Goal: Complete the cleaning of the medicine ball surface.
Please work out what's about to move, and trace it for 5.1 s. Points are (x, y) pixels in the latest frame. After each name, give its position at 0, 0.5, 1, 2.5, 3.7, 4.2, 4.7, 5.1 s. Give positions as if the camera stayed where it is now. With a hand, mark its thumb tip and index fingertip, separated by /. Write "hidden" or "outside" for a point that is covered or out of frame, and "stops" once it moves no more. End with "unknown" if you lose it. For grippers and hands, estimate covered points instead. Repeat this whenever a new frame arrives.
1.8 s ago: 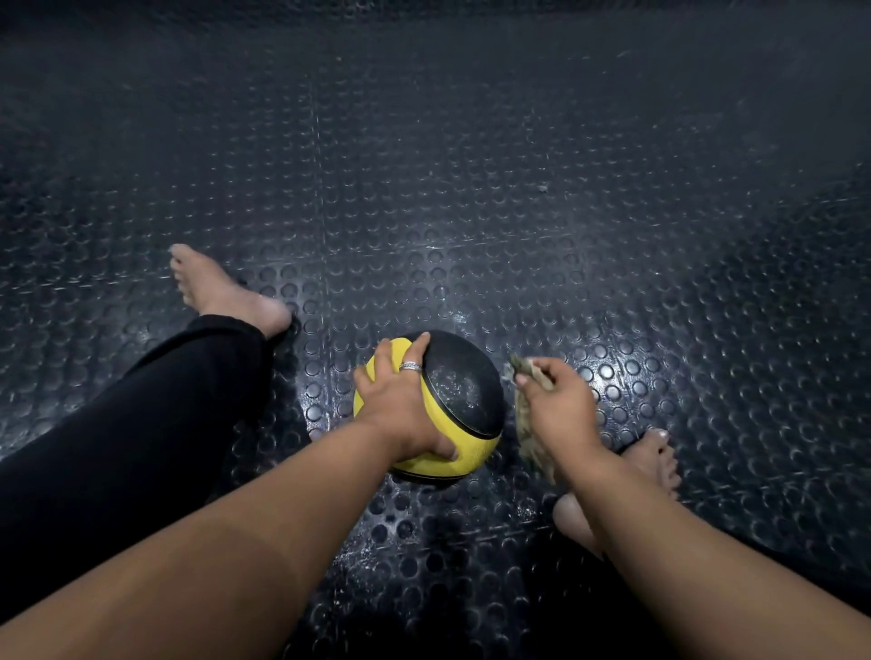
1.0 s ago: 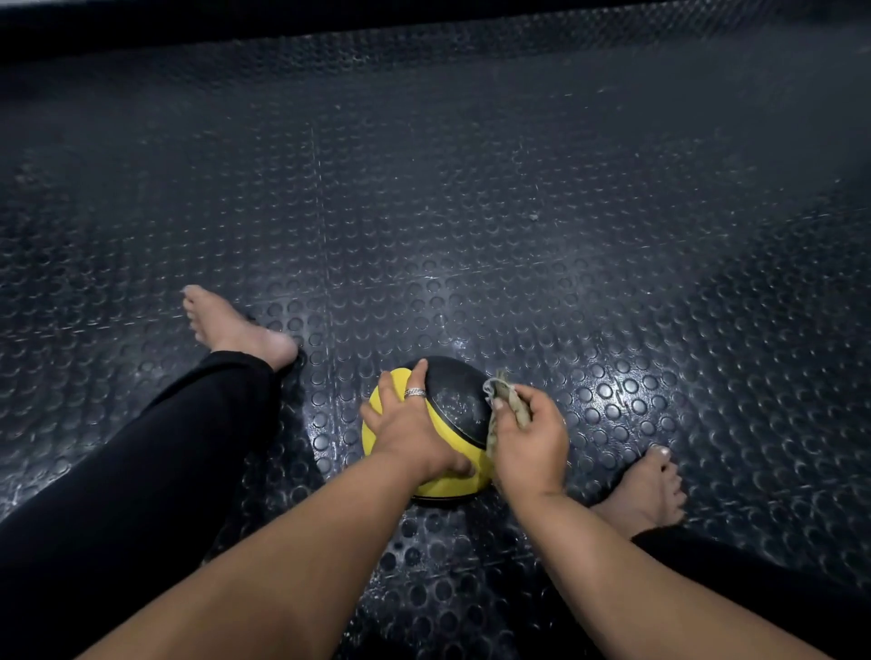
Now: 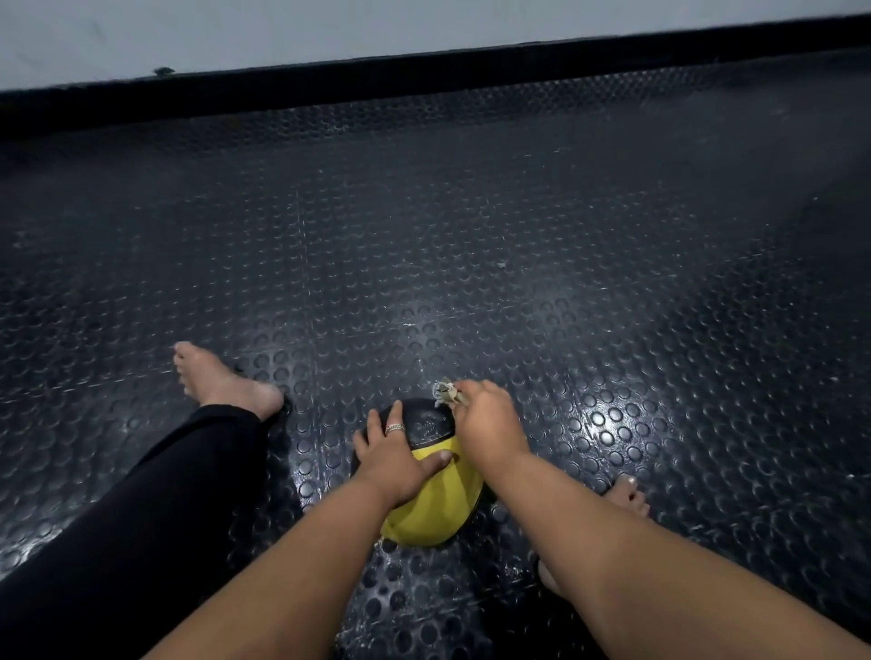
beige cleaning rag with blue patch: (449, 396) (439, 416) (440, 419) (433, 416) (439, 428) (455, 396) (425, 412) (454, 405)
left hand: (448, 449)/(393, 396) (445, 497)/(384, 400) (459, 502)/(400, 402) (467, 498)/(413, 403) (462, 486)/(409, 399) (472, 489)/(413, 397) (469, 495)/(418, 411) (462, 485)/(410, 399)
right hand: (463, 399)/(456, 380) (443, 418)/(441, 400) (461, 417)/(449, 407) (459, 419)/(444, 416) (466, 440)/(445, 430) (472, 403)/(460, 401) (444, 413)/(430, 406) (472, 411)/(457, 400)

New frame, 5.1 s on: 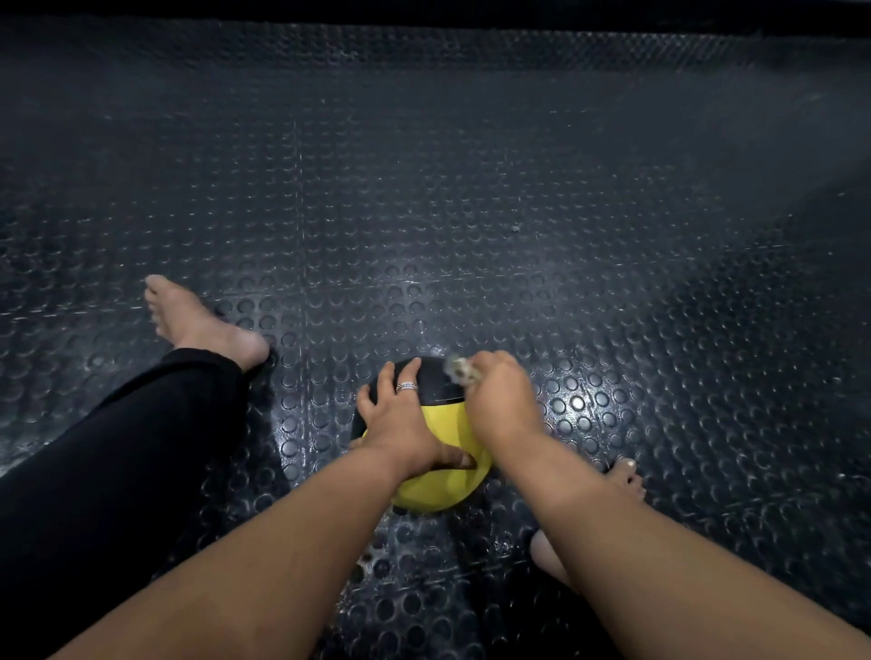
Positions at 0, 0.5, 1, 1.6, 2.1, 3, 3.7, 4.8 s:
yellow and black medicine ball: (423, 434) (421, 433) (414, 438) (406, 444) (434, 453) (403, 432) (398, 436) (383, 421)
beige cleaning rag with blue patch: (463, 372) (422, 415) (517, 456) (436, 386) (518, 457) (470, 420) (472, 430) (489, 458)
left hand: (465, 458)/(413, 361) (448, 451)/(418, 365) (438, 463)/(386, 360) (428, 483)/(370, 376) (416, 426)/(365, 394) (429, 470)/(388, 358) (412, 484)/(378, 369) (375, 457)/(353, 349)
right hand: (483, 380)/(466, 367) (442, 408)/(418, 399) (522, 408)/(518, 417) (442, 393)/(432, 377) (497, 402)/(495, 415) (471, 394)/(470, 392) (479, 409)/(471, 410) (491, 412)/(487, 424)

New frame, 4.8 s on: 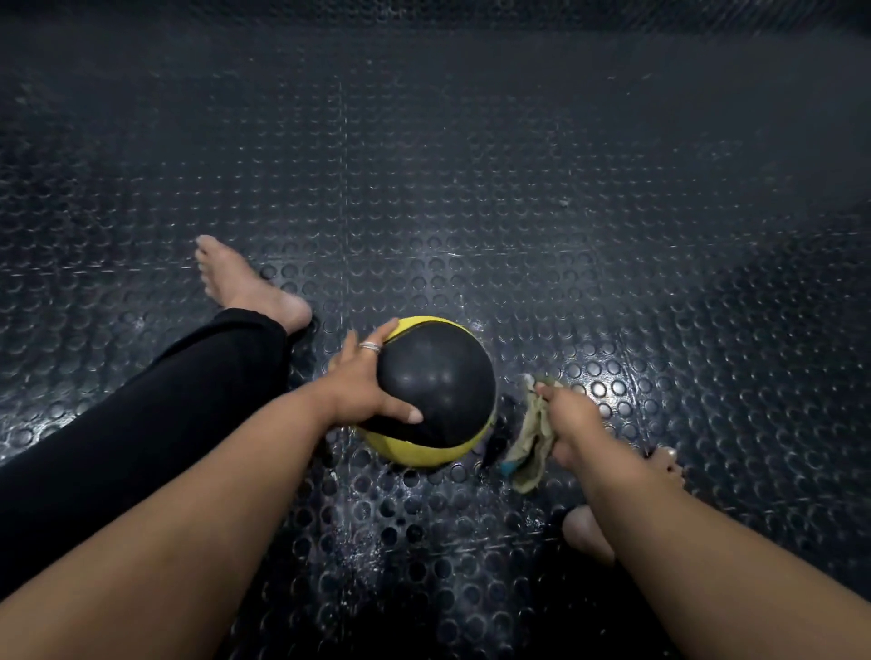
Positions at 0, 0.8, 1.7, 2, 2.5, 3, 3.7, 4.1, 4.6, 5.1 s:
yellow and black medicine ball: (426, 392) (412, 380) (411, 376) (407, 379) (406, 377) (413, 375) (444, 378) (424, 373) (434, 368) (426, 363)
beige cleaning rag with blue patch: (528, 435) (464, 373) (463, 361) (456, 337) (424, 329) (491, 394) (472, 336) (498, 346) (426, 298) (429, 322)
left hand: (418, 426)/(397, 318) (435, 332)/(382, 309) (402, 315)/(399, 314) (396, 315)/(392, 304) (390, 317)/(386, 311) (405, 311)/(396, 310) (404, 330)/(374, 298) (438, 406)/(394, 301) (447, 408)/(402, 305) (442, 392)/(394, 298)
right hand: (532, 390)/(528, 402) (481, 310)/(482, 320) (476, 353)/(469, 328) (438, 345)/(457, 319) (441, 341)/(435, 309) (485, 343)/(478, 347) (459, 308)/(463, 289) (505, 308)/(492, 311) (429, 289)/(425, 295) (445, 345)/(432, 312)

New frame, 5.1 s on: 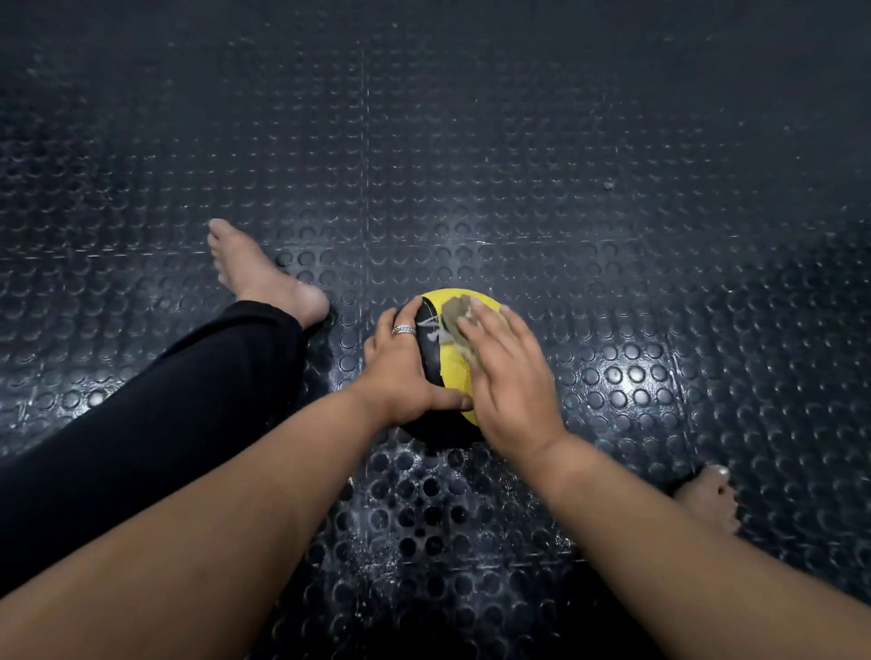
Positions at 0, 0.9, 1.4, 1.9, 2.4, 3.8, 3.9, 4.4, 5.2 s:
yellow and black medicine ball: (452, 367) (435, 368) (432, 366) (430, 361) (437, 356) (430, 359) (430, 362) (439, 394) (417, 354)
beige cleaning rag with blue patch: (457, 324) (535, 406) (489, 336) (504, 328) (492, 293) (484, 364) (487, 352) (519, 412) (433, 291)
left hand: (470, 402)/(418, 293) (423, 391)/(384, 303) (430, 308)/(419, 287) (429, 293)/(422, 283) (404, 294)/(375, 293) (431, 303)/(428, 284) (430, 307)/(423, 288) (381, 326)/(358, 330) (389, 302)/(377, 285)
right hand: (475, 351)/(462, 313) (550, 397)/(550, 353) (482, 356)/(496, 320) (494, 346)/(504, 305) (499, 293)/(487, 296) (473, 397)/(487, 353) (483, 379)/(489, 339) (519, 362)/(507, 361) (436, 310)/(419, 293)

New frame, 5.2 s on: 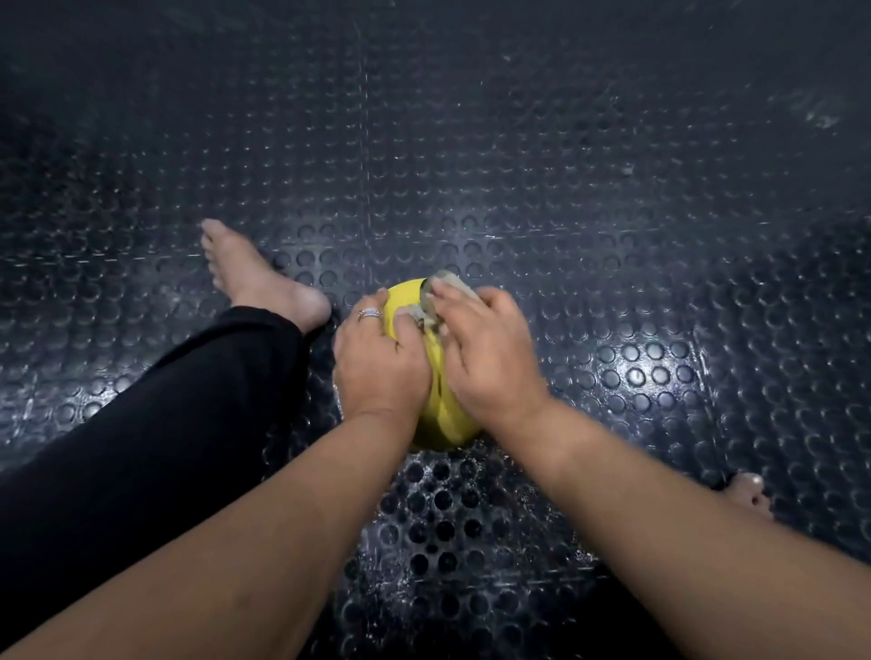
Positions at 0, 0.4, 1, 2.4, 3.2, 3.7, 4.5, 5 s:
yellow and black medicine ball: (425, 363) (433, 354) (448, 364) (450, 368) (436, 339) (445, 361) (439, 358) (445, 346)
beige cleaning rag with blue patch: (441, 297) (477, 298) (506, 315) (501, 318) (495, 334) (500, 304) (517, 368) (512, 359)
left hand: (394, 308)/(380, 289) (404, 287)/(395, 273) (433, 304)/(418, 285) (446, 321)/(428, 298) (397, 254)/(397, 255) (458, 292)/(439, 268) (438, 280)/(424, 263) (458, 267)/(444, 251)
right hand: (445, 318)/(426, 299) (489, 315)/(483, 283) (510, 273)/(510, 307) (488, 275)/(480, 286) (516, 294)/(509, 311) (507, 306)/(491, 288) (525, 340)/(509, 340) (537, 326)/(518, 333)

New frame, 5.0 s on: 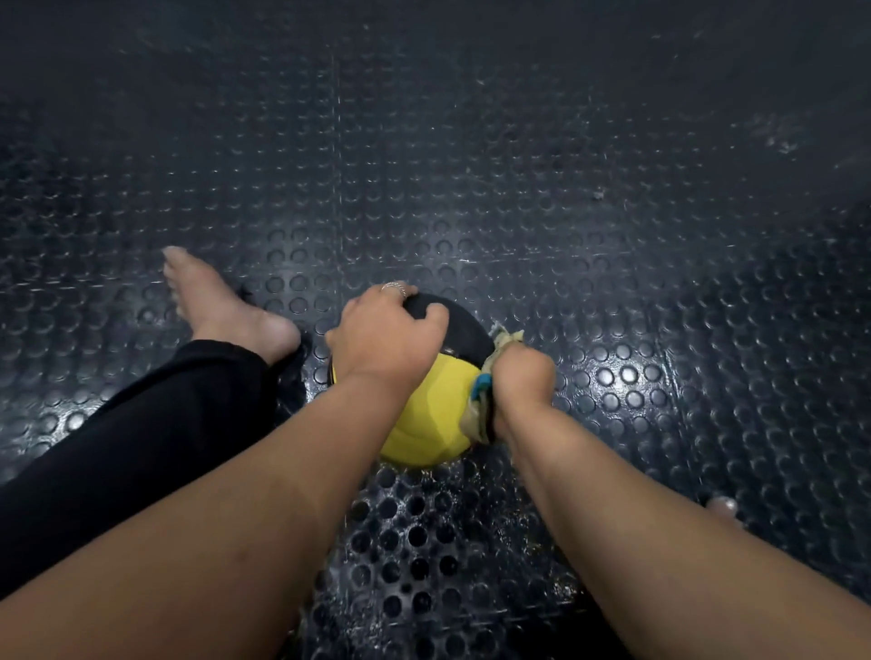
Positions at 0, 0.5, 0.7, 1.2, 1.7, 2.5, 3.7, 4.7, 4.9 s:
yellow and black medicine ball: (415, 380) (411, 377) (417, 371) (458, 366) (412, 360) (425, 350) (397, 336) (419, 348) (416, 345)
beige cleaning rag with blue patch: (486, 389) (473, 426) (477, 416) (541, 372) (496, 365) (439, 287) (481, 342) (501, 350) (494, 372)
left hand: (426, 300)/(414, 282) (405, 288)/(404, 287) (409, 268)/(420, 271) (378, 337)/(383, 323) (436, 353)/(344, 293) (453, 360)/(368, 284) (396, 322)/(316, 288) (428, 270)/(416, 255) (418, 261)/(408, 250)
right hand: (510, 356)/(491, 362) (484, 400)/(473, 400) (511, 367)/(494, 384) (556, 334)/(539, 353) (518, 321)/(502, 347) (450, 290)/(435, 261) (474, 304)/(465, 298) (503, 338)/(489, 335) (502, 365)/(484, 364)

